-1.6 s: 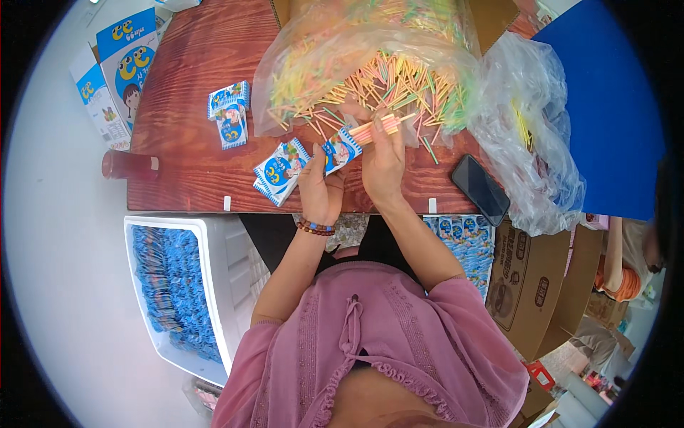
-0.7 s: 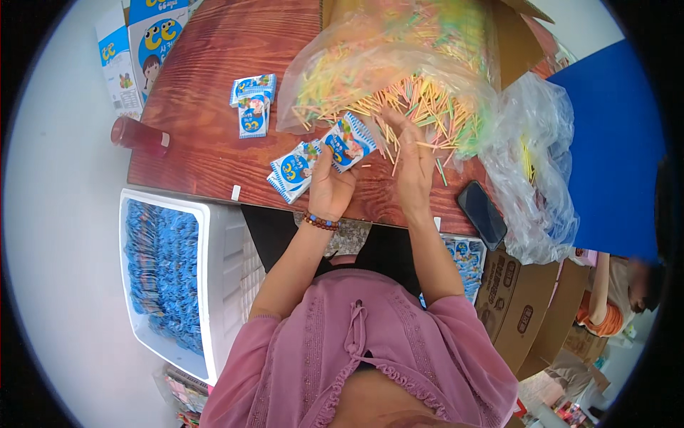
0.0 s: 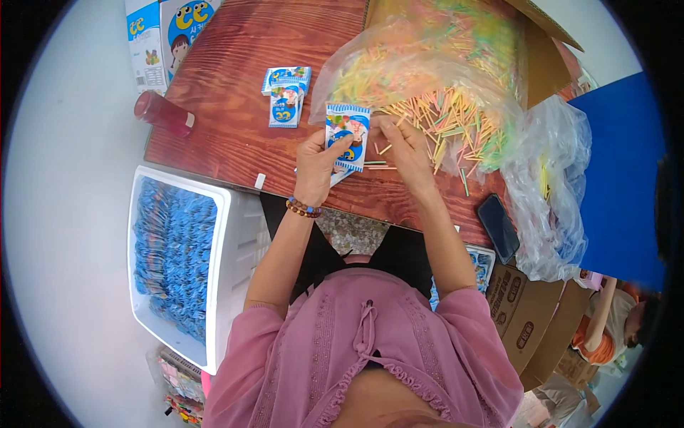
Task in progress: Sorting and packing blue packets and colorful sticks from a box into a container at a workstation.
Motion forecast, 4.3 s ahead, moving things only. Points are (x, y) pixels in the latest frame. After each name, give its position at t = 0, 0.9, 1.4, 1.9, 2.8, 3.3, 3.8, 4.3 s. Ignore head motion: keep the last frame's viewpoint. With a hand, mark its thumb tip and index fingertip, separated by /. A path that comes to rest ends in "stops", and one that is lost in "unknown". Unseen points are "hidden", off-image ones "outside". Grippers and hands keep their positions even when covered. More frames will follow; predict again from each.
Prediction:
blue and white candy packet: (347, 136) (288, 111) stops
blue and white candy packet: (330, 161) (330, 161) (324, 150) (340, 153) (362, 161) (376, 167) (387, 172) (390, 178)
left hand: (350, 138)/(353, 132) (289, 127)/(276, 121) (312, 157)/(303, 156) (324, 148)/(325, 143) (346, 157)/(349, 154) (346, 157)/(350, 157) (358, 157)/(366, 161) (360, 170)/(370, 176)
right hand: (385, 123)/(373, 123) (441, 133)/(446, 131) (351, 139)/(356, 128) (362, 149)/(358, 147) (379, 158)/(380, 163) (400, 173)/(396, 162) (392, 187)/(381, 173) (452, 137)/(449, 120)

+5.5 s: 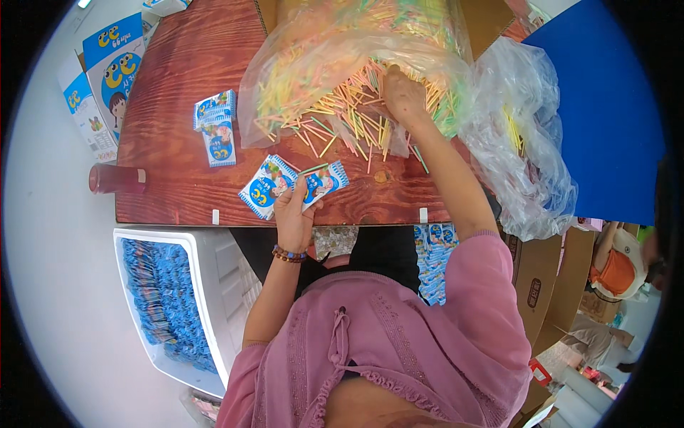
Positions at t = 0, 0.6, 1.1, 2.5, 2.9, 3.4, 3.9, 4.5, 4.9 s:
blue and white candy packet: hidden (322, 183) (322, 183) (326, 182) (323, 179) (323, 169) (319, 173) (311, 171) (306, 162)
bunch of colorful sticks: hidden hidden hidden (369, 102) (389, 98) (365, 133) (355, 147) hidden hidden
right hand: (383, 79)/(393, 77) (382, 78)/(387, 76) (375, 83)/(372, 79) (362, 106)/(366, 99) (378, 95)/(373, 92) (376, 119)/(363, 109) (360, 137)/(352, 132) (337, 160)/(327, 131) (322, 157)/(319, 145)

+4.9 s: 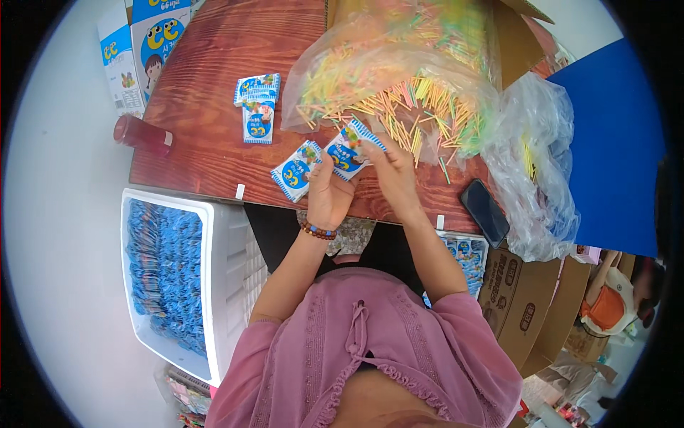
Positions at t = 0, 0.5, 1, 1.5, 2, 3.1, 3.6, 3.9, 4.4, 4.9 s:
blue and white candy packet: (352, 149) (289, 138) (260, 120) (258, 126) stops
blue and white candy packet: (298, 169) (298, 169) (298, 169) (301, 169) (295, 155) (336, 164) (355, 161) (364, 161) (362, 170) (361, 174)
left hand: (326, 153)/(340, 142) (291, 143)/(295, 137) (261, 120)/(245, 118) (283, 167)/(271, 163) (275, 164)/(268, 160) (319, 156)/(322, 153) (325, 155)/(331, 157) (332, 157)/(340, 165) (334, 167)/(343, 172) (338, 168)/(346, 175)
right hand: (365, 147)/(362, 137) (332, 143)/(326, 145) (346, 160)/(342, 157) (314, 153)/(315, 133) (316, 130)/(318, 130) (350, 154)/(348, 158) (365, 173)/(358, 158) (379, 164)/(370, 155) (424, 91)/(439, 96) (427, 90)/(434, 90)

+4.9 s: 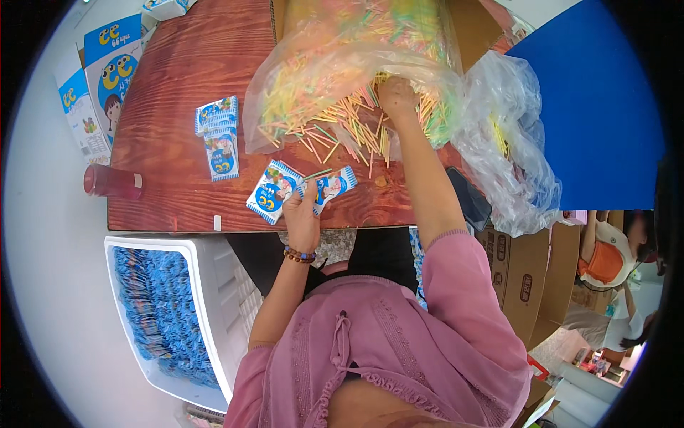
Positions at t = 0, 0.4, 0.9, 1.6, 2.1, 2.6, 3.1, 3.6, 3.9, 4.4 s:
bunch of colorful sticks: hidden hidden hidden hidden hidden hidden hidden hidden (375, 108) (397, 110)
right hand: (387, 86)/(394, 85) (390, 93)/(387, 97) (384, 106)/(386, 107) (379, 103)/(378, 103) (367, 90)/(375, 91) (369, 94)/(374, 90) (384, 96)/(383, 96) (380, 99)/(378, 99) (371, 108)/(370, 108) (399, 95)/(391, 94)

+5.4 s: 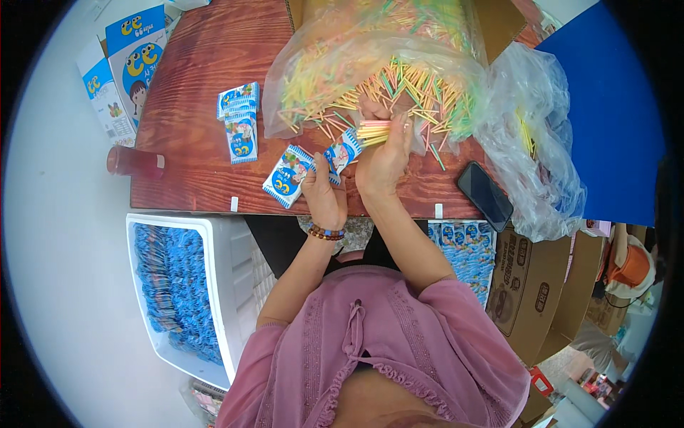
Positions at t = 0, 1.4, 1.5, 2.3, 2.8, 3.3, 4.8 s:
blue and white candy packet: (342, 153) (335, 158) (334, 157) (325, 158) (314, 158) (299, 151) (245, 148)
bunch of colorful sticks: (376, 132) (350, 145) (348, 143) hidden hidden hidden hidden
a few yellow sticks: hidden (396, 105) (380, 114) (340, 134) hidden hidden hidden
left hand: (317, 154)/(328, 158) (311, 160)/(322, 159) (308, 160)/(321, 158) (297, 162)/(310, 154) (291, 160)/(305, 148) (286, 157)/(290, 146) (279, 174)/(267, 174)
right hand: (402, 115)/(377, 106) (396, 108)/(398, 107) (384, 110)/(385, 107) (342, 140)/(338, 134) (333, 154)/(323, 146) (305, 141)/(301, 137) (290, 146)/(295, 140)

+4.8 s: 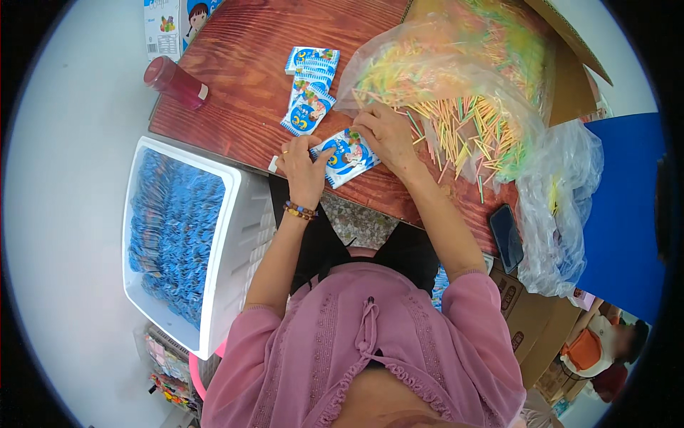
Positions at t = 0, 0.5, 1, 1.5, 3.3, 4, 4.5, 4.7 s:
blue and white candy packet: (343, 152) (345, 140) (367, 147) (387, 157) (403, 175) (404, 174) (406, 173) (406, 168)
left hand: (331, 150)/(318, 146) (328, 143)/(323, 141) (358, 144)/(360, 140) (362, 141)/(370, 141) (385, 162)/(395, 164) (385, 162)/(394, 163) (387, 161)/(395, 164) (383, 158)/(391, 163)
right hand: (356, 127)/(363, 123) (359, 128)/(359, 126) (385, 141)/(385, 144) (421, 165)/(418, 151) (485, 109)/(476, 94) (478, 108)/(471, 104) (465, 118)/(463, 114) (481, 122)/(473, 115)

